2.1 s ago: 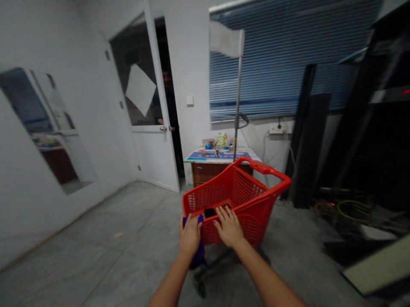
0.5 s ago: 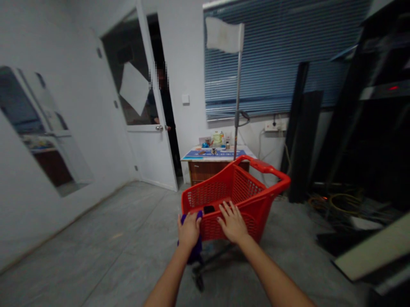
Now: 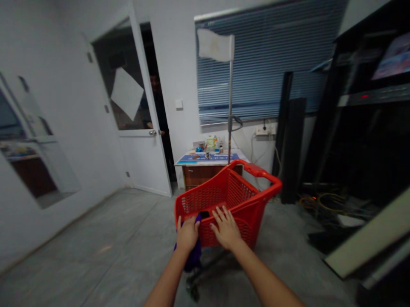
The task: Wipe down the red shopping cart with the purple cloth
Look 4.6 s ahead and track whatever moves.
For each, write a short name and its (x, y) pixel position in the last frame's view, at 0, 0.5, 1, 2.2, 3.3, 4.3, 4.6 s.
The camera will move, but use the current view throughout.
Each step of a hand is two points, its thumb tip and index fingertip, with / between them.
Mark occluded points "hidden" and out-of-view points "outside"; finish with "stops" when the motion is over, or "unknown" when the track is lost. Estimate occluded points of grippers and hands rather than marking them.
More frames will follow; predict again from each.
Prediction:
purple cloth: (192, 245) (193, 245) (195, 237) (193, 242) (216, 237) (214, 233) (208, 235)
left hand: (196, 221)/(198, 217) (199, 221)/(200, 216) (201, 220)/(203, 217) (201, 221)/(202, 216) (223, 215)/(222, 212) (221, 217)/(221, 211) (216, 218)/(217, 212)
right hand: (211, 223)/(213, 210) (211, 224)/(213, 212) (217, 223)/(219, 210) (215, 228)/(217, 214) (228, 222)/(231, 208) stops

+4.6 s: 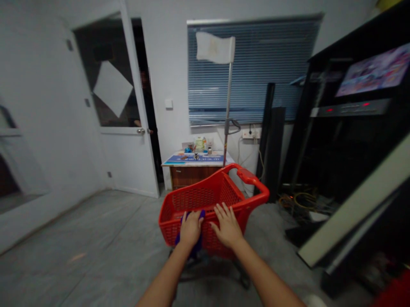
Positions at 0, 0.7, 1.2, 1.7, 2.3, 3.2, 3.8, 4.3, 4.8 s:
red shopping cart: (213, 215) (212, 216) (212, 215) (212, 214) (210, 212) (209, 212) (208, 212) (201, 212) (202, 213)
purple cloth: (192, 235) (213, 231) (211, 230) (209, 227) (209, 231) (218, 229) (217, 227) (208, 229) (208, 227)
left hand: (200, 218)/(202, 212) (219, 212)/(220, 206) (219, 212)/(221, 206) (218, 213)/(218, 206) (216, 213)/(218, 206) (223, 210)/(224, 205) (223, 210)/(224, 206) (216, 209)/(217, 204) (217, 210)/(218, 203)
right hand: (210, 222)/(214, 208) (225, 215)/(228, 202) (225, 215)/(228, 202) (226, 215)/(228, 202) (232, 212)/(234, 199) (232, 213)/(235, 199) (239, 206)/(243, 193) (230, 212)/(233, 196) (228, 212)/(232, 197)

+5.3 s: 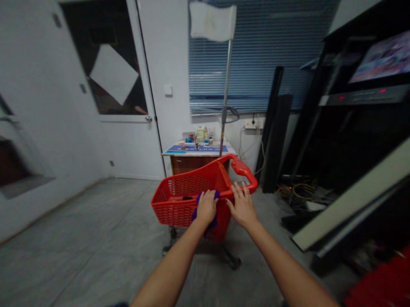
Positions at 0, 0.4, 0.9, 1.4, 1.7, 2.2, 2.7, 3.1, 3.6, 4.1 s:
purple cloth: (207, 212) (211, 213) (213, 212) (215, 214) (201, 213) (211, 211) (212, 210) (209, 210) (207, 210) (210, 208)
left hand: (216, 198)/(217, 190) (218, 198)/(219, 190) (219, 197)/(221, 189) (219, 197)/(222, 190) (208, 202)/(211, 193) (216, 195)/(220, 188) stops
right hand: (227, 198)/(231, 185) (227, 198)/(231, 185) (225, 198)/(230, 185) (225, 198)/(230, 185) (236, 193)/(239, 183) (231, 193)/(234, 181) stops

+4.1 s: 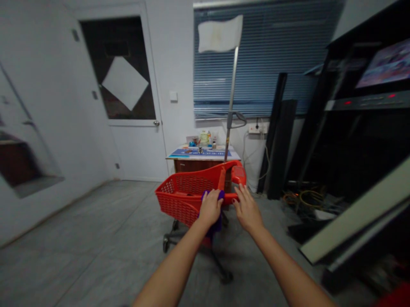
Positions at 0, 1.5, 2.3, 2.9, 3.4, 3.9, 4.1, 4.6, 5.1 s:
red shopping cart: (200, 201) (203, 200) (205, 201) (205, 200) (209, 195) (207, 197) (207, 199) (210, 201) (210, 197)
purple cloth: (213, 213) (201, 216) (210, 218) (203, 218) (196, 218) (192, 220) (194, 221) (191, 220) (186, 226)
left hand: (221, 199)/(223, 191) (206, 199)/(209, 192) (217, 201)/(220, 192) (209, 199)/(211, 190) (204, 197)/(204, 189) (203, 197)/(204, 190) (203, 200)/(205, 191) (203, 202)/(206, 194) (193, 202)/(196, 193)
right hand: (234, 199)/(234, 187) (230, 202)/(231, 188) (227, 202)/(229, 188) (220, 204)/(221, 189) (217, 201)/(219, 185) (213, 201)/(217, 187) (214, 201)/(217, 187) (212, 200)/(215, 187) (217, 198)/(217, 186)

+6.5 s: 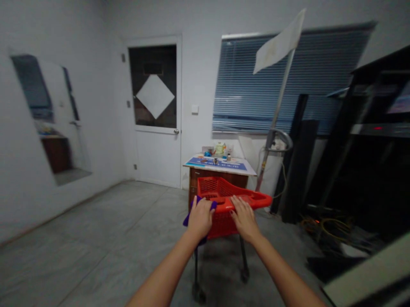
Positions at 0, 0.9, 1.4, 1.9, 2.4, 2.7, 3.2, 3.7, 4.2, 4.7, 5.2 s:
right hand: (232, 210)/(231, 197) (225, 211)/(225, 198) (224, 211)/(224, 198) (223, 212)/(223, 199) (226, 212)/(222, 200) (222, 213)/(219, 200) (223, 212)/(221, 200) (221, 213)/(219, 200) (232, 214)/(230, 200) (226, 215)/(226, 200) (226, 215)/(226, 200)

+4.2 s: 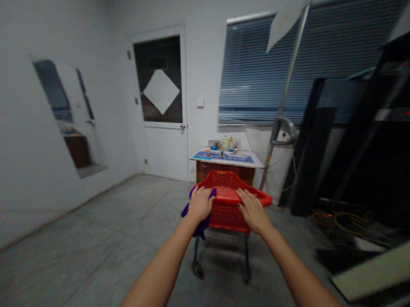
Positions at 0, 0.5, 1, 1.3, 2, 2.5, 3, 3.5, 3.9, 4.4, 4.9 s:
purple cloth: (199, 211) (210, 213) (211, 212) (209, 211) (211, 212) stops
left hand: (212, 197)/(213, 191) (221, 194)/(221, 187) (225, 197)/(225, 188) (220, 196)/(220, 188) (226, 195)/(225, 187) (227, 193)/(225, 187) (223, 192)/(222, 185) (223, 193)/(222, 187) (224, 195)/(224, 188) (226, 198)/(226, 190) (224, 200)/(225, 192)
right hand: (237, 204)/(235, 191) (232, 205)/(232, 191) (232, 205)/(231, 191) (243, 204)/(241, 193) (240, 206)/(240, 194) (240, 206)/(239, 194) (238, 205)/(238, 194) (249, 208)/(249, 195) (243, 210)/(244, 196) (243, 210)/(244, 197) (238, 211)/(241, 196)

